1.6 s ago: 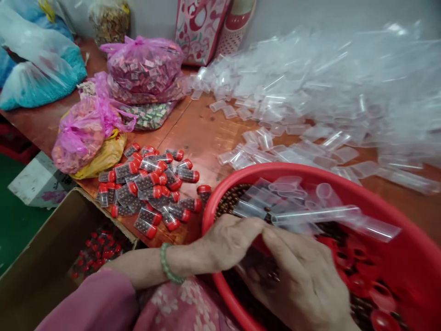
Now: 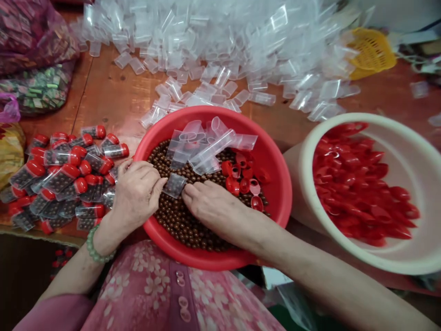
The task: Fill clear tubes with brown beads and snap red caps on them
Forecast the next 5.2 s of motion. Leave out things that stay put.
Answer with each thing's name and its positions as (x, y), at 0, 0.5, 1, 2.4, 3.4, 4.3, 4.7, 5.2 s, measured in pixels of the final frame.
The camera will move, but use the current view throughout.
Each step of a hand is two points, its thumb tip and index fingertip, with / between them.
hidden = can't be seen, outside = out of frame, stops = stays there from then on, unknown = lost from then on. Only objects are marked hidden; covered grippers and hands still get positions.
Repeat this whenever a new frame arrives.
clear plastic tube: (175, 186) (175, 211) (188, 207) (181, 189) (194, 188) (179, 186) stops
red cap: hidden hidden hidden hidden (235, 180) (213, 189) (208, 184) (199, 190)
left hand: (165, 180)/(163, 184) (164, 185)/(167, 185) (188, 217)/(192, 174) (191, 195)/(197, 179) (197, 201)/(207, 179) (200, 191)/(195, 183) (196, 192)/(192, 185) (197, 192)/(189, 186)
right hand: (194, 202)/(188, 204) (182, 221)/(166, 211) (196, 218)/(176, 203) (197, 218)/(194, 187) (225, 186)/(232, 183) (228, 193)/(222, 188) (216, 180)/(212, 168) (205, 197)/(195, 177)

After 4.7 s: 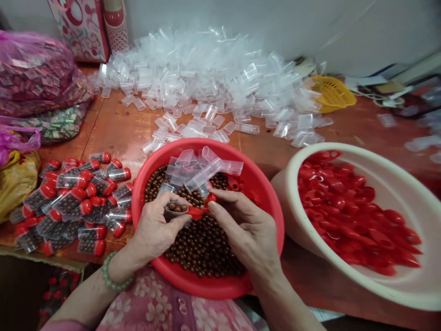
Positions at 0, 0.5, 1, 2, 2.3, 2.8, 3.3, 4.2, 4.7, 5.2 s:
clear plastic tube: (176, 211) (175, 208) (184, 209) (186, 213) (184, 212) (181, 216) (180, 211) (172, 206) (170, 210) (173, 223)
red cap: (201, 208) (194, 213) (215, 201) (206, 211) (206, 206) (184, 206) (180, 201) (173, 196) (171, 200) (174, 206)
left hand: (192, 215)/(188, 208) (192, 215)/(185, 209) (200, 222)/(200, 216) (197, 224)/(199, 218) (197, 223)/(199, 217) (198, 227)/(211, 213) (195, 221)/(203, 213) (189, 213)/(190, 211) (186, 216)/(185, 221) unknown
right hand: (208, 204)/(204, 194) (200, 220)/(189, 201) (213, 208)/(214, 191) (211, 215)/(199, 207) (207, 211)/(199, 199) (186, 210)/(187, 205) (184, 201)/(187, 202) (166, 223)/(167, 186) (166, 221)/(167, 194) (164, 223)/(165, 193)

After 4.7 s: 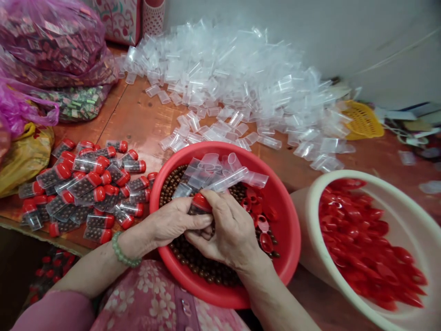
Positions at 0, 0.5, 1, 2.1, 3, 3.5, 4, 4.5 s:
clear plastic tube: (198, 211) (199, 225) (196, 240) hidden hidden hidden hidden hidden
red cap: (201, 201) (202, 208) (194, 221) hidden hidden hidden hidden hidden
clear plastic tube: hidden hidden hidden (217, 212) (217, 216) (205, 223) (203, 247) (210, 239)
right hand: (188, 221)/(197, 193) (184, 223)/(196, 192) (184, 233)/(197, 206) (223, 218)/(208, 212) (211, 222)/(211, 206) (191, 226)/(206, 230) (194, 236)/(203, 237) (196, 225)/(202, 235)

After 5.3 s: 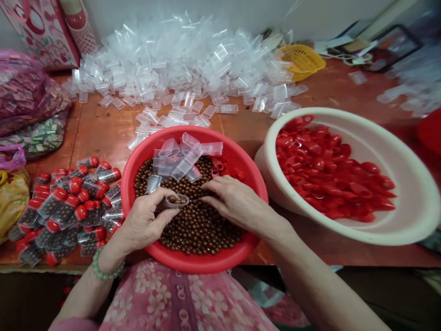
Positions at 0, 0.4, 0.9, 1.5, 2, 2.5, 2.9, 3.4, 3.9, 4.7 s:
clear plastic tube: (175, 201) (173, 202) (164, 196) (163, 192) (160, 195) (155, 193) (159, 190) (162, 199) (162, 195) (163, 196)
red cap: hidden hidden (236, 195) (214, 177) (181, 202) (170, 198) (175, 190) (165, 178) (178, 179) (161, 184)
left hand: (175, 209)/(180, 201) (172, 207)/(178, 196) (168, 204)/(172, 193) (173, 199)/(172, 187) (174, 201)/(173, 194) (169, 195)/(166, 189) (168, 201)/(169, 182) (153, 213)/(176, 190) (168, 200)/(178, 192) (174, 202)/(180, 195)
right hand: (203, 198)/(200, 196) (204, 203)/(203, 211) (231, 183)/(225, 185) (218, 187)/(216, 186) (195, 207)/(189, 209) (170, 202)/(170, 194) (176, 192)/(177, 181) (162, 181)/(165, 173) (180, 182)/(178, 178) (164, 187)/(163, 184)

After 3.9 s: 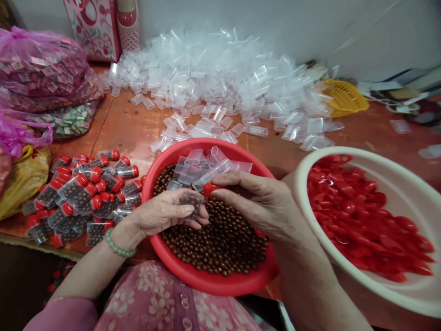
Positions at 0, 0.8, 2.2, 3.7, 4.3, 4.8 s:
clear plastic tube: (191, 202) (190, 203) (183, 203) (138, 208) hidden hidden
red cap: (210, 189) (191, 190) (185, 193) (143, 197) hidden hidden
left hand: (200, 209)/(208, 203) (204, 212)/(208, 206) (203, 209)/(198, 208) (123, 194)/(148, 198) (29, 189)/(36, 204) (76, 202)/(91, 192)
right hand: (212, 193)/(211, 188) (194, 194)/(194, 192) (189, 198)/(183, 194) (174, 222)/(181, 189) (201, 193)/(197, 188) (173, 196)/(165, 185)

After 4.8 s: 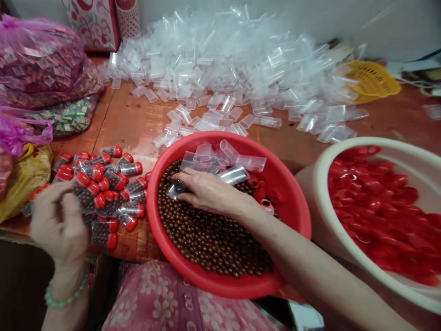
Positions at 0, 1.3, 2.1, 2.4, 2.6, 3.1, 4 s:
clear plastic tube: (176, 190) hidden (187, 217) (200, 218) (206, 216) (199, 213) (195, 209)
left hand: (77, 204)/(92, 192) (158, 208)/(174, 201) (173, 215)/(177, 196) (191, 227)/(191, 201) (202, 223)/(209, 200) (201, 213)/(209, 206) (199, 212)/(200, 206)
right hand: (178, 194)/(170, 183) (181, 188)/(179, 196) (184, 238)/(177, 218) (194, 240)/(190, 222) (200, 235)/(194, 212) (216, 222)/(217, 218) (216, 230)/(217, 228)

